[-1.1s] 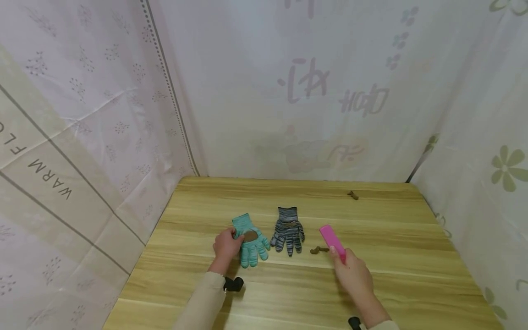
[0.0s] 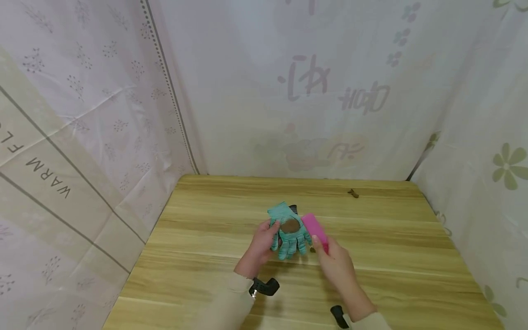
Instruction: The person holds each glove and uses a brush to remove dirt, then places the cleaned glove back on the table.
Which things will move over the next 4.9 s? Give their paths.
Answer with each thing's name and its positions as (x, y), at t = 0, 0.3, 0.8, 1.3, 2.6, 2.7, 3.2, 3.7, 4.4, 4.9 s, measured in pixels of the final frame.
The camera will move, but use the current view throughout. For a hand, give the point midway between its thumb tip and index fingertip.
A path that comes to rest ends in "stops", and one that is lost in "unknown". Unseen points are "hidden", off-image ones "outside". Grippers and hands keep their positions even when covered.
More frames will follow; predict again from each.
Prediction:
teal knit glove: (289, 230) (298, 233) (305, 232) (303, 230) (304, 236) stops
left hand: (291, 223) (307, 224) (310, 222) (308, 221) (316, 230) (317, 230) (314, 228) stops

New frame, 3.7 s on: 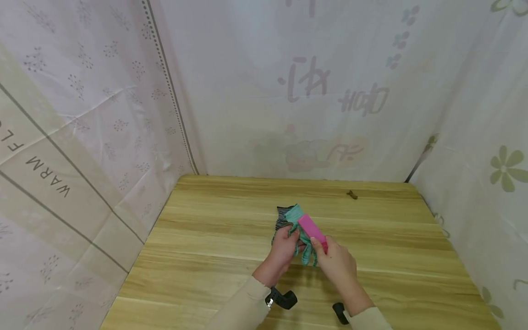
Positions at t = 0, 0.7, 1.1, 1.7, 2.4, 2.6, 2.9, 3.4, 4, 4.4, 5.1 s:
pink brush: (312, 231) (316, 231) (320, 226) (314, 223) (312, 229) (313, 229) (319, 223) (311, 226) (322, 225) (316, 226) (311, 231)

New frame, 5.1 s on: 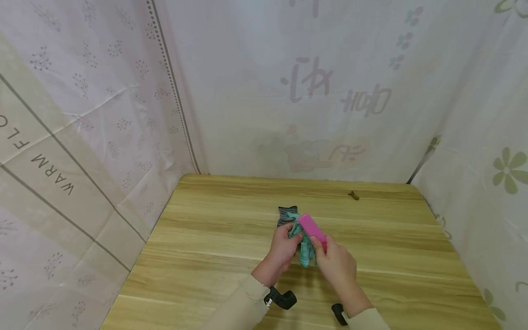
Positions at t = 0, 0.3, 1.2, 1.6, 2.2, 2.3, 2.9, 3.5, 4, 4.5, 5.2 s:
pink brush: (313, 231) (315, 230) (316, 224) (316, 224) (318, 222) (322, 222) (333, 221) (318, 225) (314, 226) (319, 227) (305, 226)
right hand: (326, 244) (328, 242) (329, 236) (329, 237) (332, 235) (337, 234) (343, 235) (328, 232) (326, 239) (329, 239) (316, 240)

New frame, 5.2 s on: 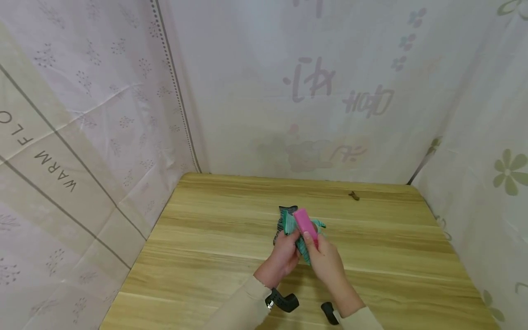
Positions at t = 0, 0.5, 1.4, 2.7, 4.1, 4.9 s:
pink brush: (306, 225) (309, 228) (343, 231) (307, 223) (311, 227) (315, 223)
teal knit glove: (299, 235) (299, 238) (290, 220) (296, 228) stops
left hand: (311, 224) (304, 225) (287, 214) (307, 221) (300, 224) (300, 220)
right hand: (317, 240) (321, 242) (350, 244) (317, 234) (320, 240) (325, 236)

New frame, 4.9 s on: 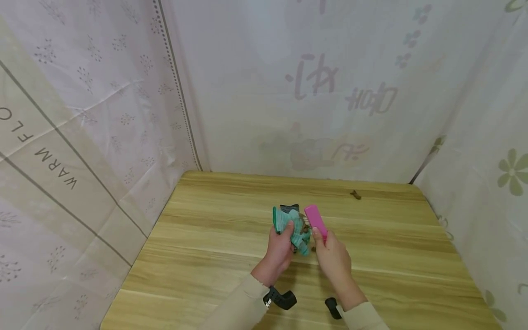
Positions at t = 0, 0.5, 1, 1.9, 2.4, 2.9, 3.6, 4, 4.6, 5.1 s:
pink brush: (317, 223) (301, 225) (308, 225) (312, 231) (313, 223) (311, 226) (316, 227) (326, 227) (307, 228) (308, 228)
right hand: (326, 236) (314, 238) (319, 239) (325, 242) (320, 234) (321, 238) (325, 240) (332, 239) (317, 241) (322, 241)

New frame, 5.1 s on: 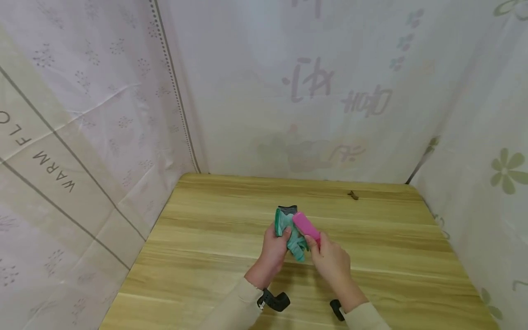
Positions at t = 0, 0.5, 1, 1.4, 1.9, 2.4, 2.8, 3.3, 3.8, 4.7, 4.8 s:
pink brush: (307, 227) (307, 228) (306, 228) (327, 224) (317, 224) (312, 227) (311, 228) (311, 230) (314, 227) (311, 227) (322, 230)
left hand: (300, 223) (299, 223) (299, 225) (289, 220) (295, 220) (289, 216) (299, 223) (298, 222) (298, 223) (294, 221) (291, 217)
right hand: (320, 240) (322, 241) (322, 240) (339, 237) (326, 235) (320, 236) (320, 239) (321, 241) (319, 238) (324, 241) (329, 241)

